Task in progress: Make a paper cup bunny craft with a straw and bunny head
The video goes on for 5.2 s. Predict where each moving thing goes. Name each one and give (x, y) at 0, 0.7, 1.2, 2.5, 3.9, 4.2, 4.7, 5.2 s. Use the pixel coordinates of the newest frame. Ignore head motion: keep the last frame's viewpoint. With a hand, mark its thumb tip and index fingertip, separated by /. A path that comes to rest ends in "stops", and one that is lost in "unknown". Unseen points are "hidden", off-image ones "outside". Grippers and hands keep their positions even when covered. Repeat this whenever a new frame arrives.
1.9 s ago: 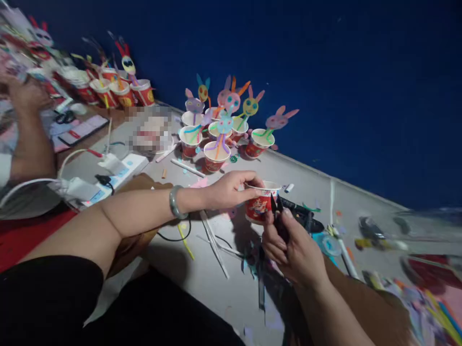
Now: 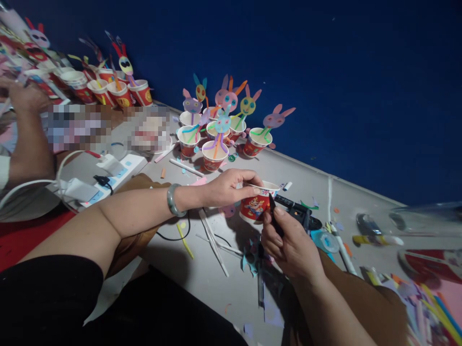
red printed paper cup: (256, 204) (247, 205) (244, 206) (240, 212) (255, 210) stops
left hand: (261, 191)/(261, 192) (256, 189)/(255, 192) (252, 193)/(255, 196) (251, 200)/(248, 202) (260, 194)/(261, 194) stops
right hand: (275, 204)/(265, 219) (273, 207)/(265, 223) (270, 208)/(263, 224) (266, 212)/(269, 235) (267, 213)/(270, 224) stops

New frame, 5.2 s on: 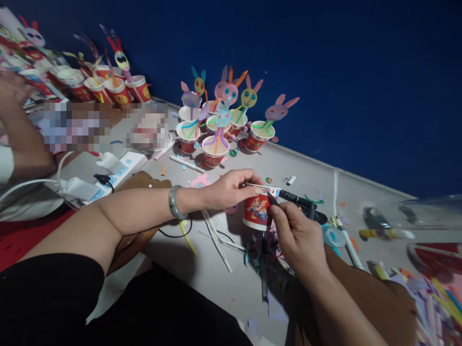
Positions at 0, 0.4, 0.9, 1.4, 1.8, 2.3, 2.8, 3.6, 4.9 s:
red printed paper cup: (258, 207) (260, 205) (261, 202) (262, 203) (264, 206) (267, 195) (268, 197) (248, 208) (244, 214)
black thread snips: (276, 206) (274, 204) (274, 203) (276, 204) (302, 214) (297, 210) (295, 211) (281, 213) (274, 216)
left hand: (264, 190)/(264, 188) (263, 189)/(263, 188) (263, 190)/(261, 190) (262, 192)/(262, 191) (267, 195)/(265, 196) (269, 207)/(264, 210) (270, 207)/(266, 209) (257, 195)/(260, 196) (256, 204)/(256, 205)
right hand: (272, 207)/(274, 222) (272, 206)/(274, 223) (271, 204)/(269, 220) (274, 206)/(273, 224) (275, 206)/(278, 202) (273, 204)/(273, 206) (271, 206)/(275, 215) (282, 210)/(285, 234) (273, 214)/(272, 235)

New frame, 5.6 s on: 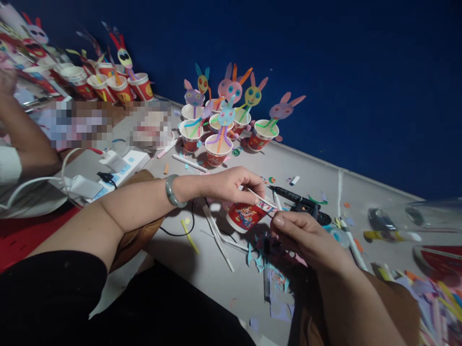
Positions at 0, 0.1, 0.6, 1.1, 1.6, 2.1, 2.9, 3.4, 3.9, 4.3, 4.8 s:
red printed paper cup: (248, 212) (250, 210) (258, 209) (260, 212) (263, 208) (264, 201) (262, 194) (273, 189) (286, 189) (276, 198) (267, 212)
black thread snips: (274, 218) (273, 219) (290, 222) (286, 225) (270, 241) (289, 215) (288, 207) (306, 211) (322, 205) (313, 207) (299, 212)
left hand: (259, 202)/(260, 203) (259, 201)/(260, 202) (268, 201)/(265, 202) (272, 208)/(268, 209) (268, 195)/(268, 196) (268, 186)/(267, 186) (264, 181)/(264, 182) (266, 181)/(261, 178) (272, 192)/(260, 185) (268, 168)/(260, 166) (267, 225)/(260, 213)
right hand: (274, 216)/(276, 237) (275, 218)/(278, 237) (273, 214)/(279, 210) (277, 222)/(273, 210) (256, 236)/(252, 223) (274, 210)/(279, 206) (280, 207)/(280, 206) (279, 205)/(296, 204) (286, 201)/(289, 200) (283, 212)/(283, 194) (270, 218)/(272, 195)

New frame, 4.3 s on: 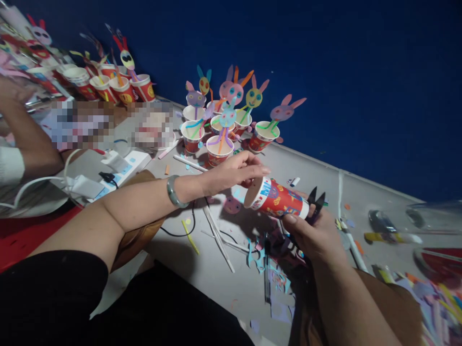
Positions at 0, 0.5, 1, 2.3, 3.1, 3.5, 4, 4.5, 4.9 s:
red printed paper cup: (276, 199) (268, 213) (266, 170) (261, 170) (261, 170) (260, 164) (264, 168) stops
black thread snips: (313, 209) (300, 213) (288, 220) (280, 215) (281, 215) (279, 213) (290, 214) stops
left hand: (269, 169)/(261, 167) (268, 226)/(261, 214) (269, 179)/(269, 167) (272, 191)/(271, 163) (275, 188)/(274, 165) (271, 168)/(272, 162) (274, 176)/(270, 161) (277, 180)/(269, 161) (277, 182)/(269, 161)
right hand: (284, 213)/(284, 195) (271, 219)/(273, 196) (292, 209)/(272, 220) (281, 208)/(270, 219) (282, 205)/(270, 220) (281, 210)/(269, 228) (279, 215)/(284, 218) (279, 213)/(286, 213) (279, 214)/(286, 213)

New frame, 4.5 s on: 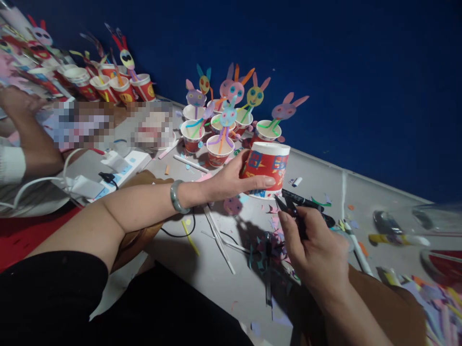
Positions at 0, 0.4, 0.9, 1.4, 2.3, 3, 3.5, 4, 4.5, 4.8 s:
red printed paper cup: (266, 169) (267, 170) (268, 175) (269, 182) (269, 186) (270, 188) (271, 195) (271, 202) (267, 204) (282, 188)
black thread snips: (291, 211) (292, 212) (291, 213) (286, 217) (285, 219) (303, 228) (285, 233) (335, 228) (299, 205) (317, 195)
left hand: (279, 180)/(270, 161) (279, 183)/(270, 161) (280, 178)/(276, 173) (282, 183)/(281, 186) (279, 184)/(280, 190) (280, 191)/(281, 189) (280, 203)/(266, 194) (280, 210)/(275, 202) (270, 206)/(263, 193) (262, 161)/(261, 168)
right hand: (281, 214)/(287, 214) (280, 215)/(288, 214) (279, 218)/(288, 214) (279, 223)/(282, 218) (278, 223)/(283, 224) (278, 226)/(288, 220) (275, 228)/(270, 221) (298, 214)/(296, 207) (280, 204)/(274, 208) (310, 191)/(293, 209)

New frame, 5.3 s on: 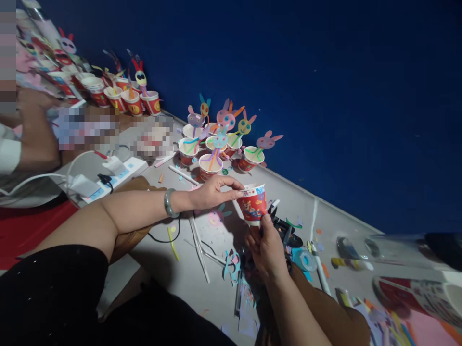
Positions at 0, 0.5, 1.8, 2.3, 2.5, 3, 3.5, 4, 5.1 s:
red printed paper cup: (253, 205) (241, 205) (251, 208) stops
black thread snips: hidden hidden (259, 226) (257, 229) (256, 232) (255, 235) (254, 234) (253, 234) (264, 230)
left hand: (245, 195)/(245, 194) (242, 192)/(244, 190) (241, 213)/(244, 210) (244, 222)/(257, 184) (243, 230)/(261, 188) (241, 230)/(260, 191) (241, 231)/(260, 191) (242, 231)/(261, 191) (232, 214)/(257, 203)
right hand: (265, 211)/(260, 230) (240, 214)/(242, 226) (237, 223)/(247, 229) (237, 223)/(244, 224) (237, 224)/(243, 216) (235, 224)/(241, 212) (235, 224)/(240, 212) (234, 224)/(240, 214) (248, 226)/(251, 220)

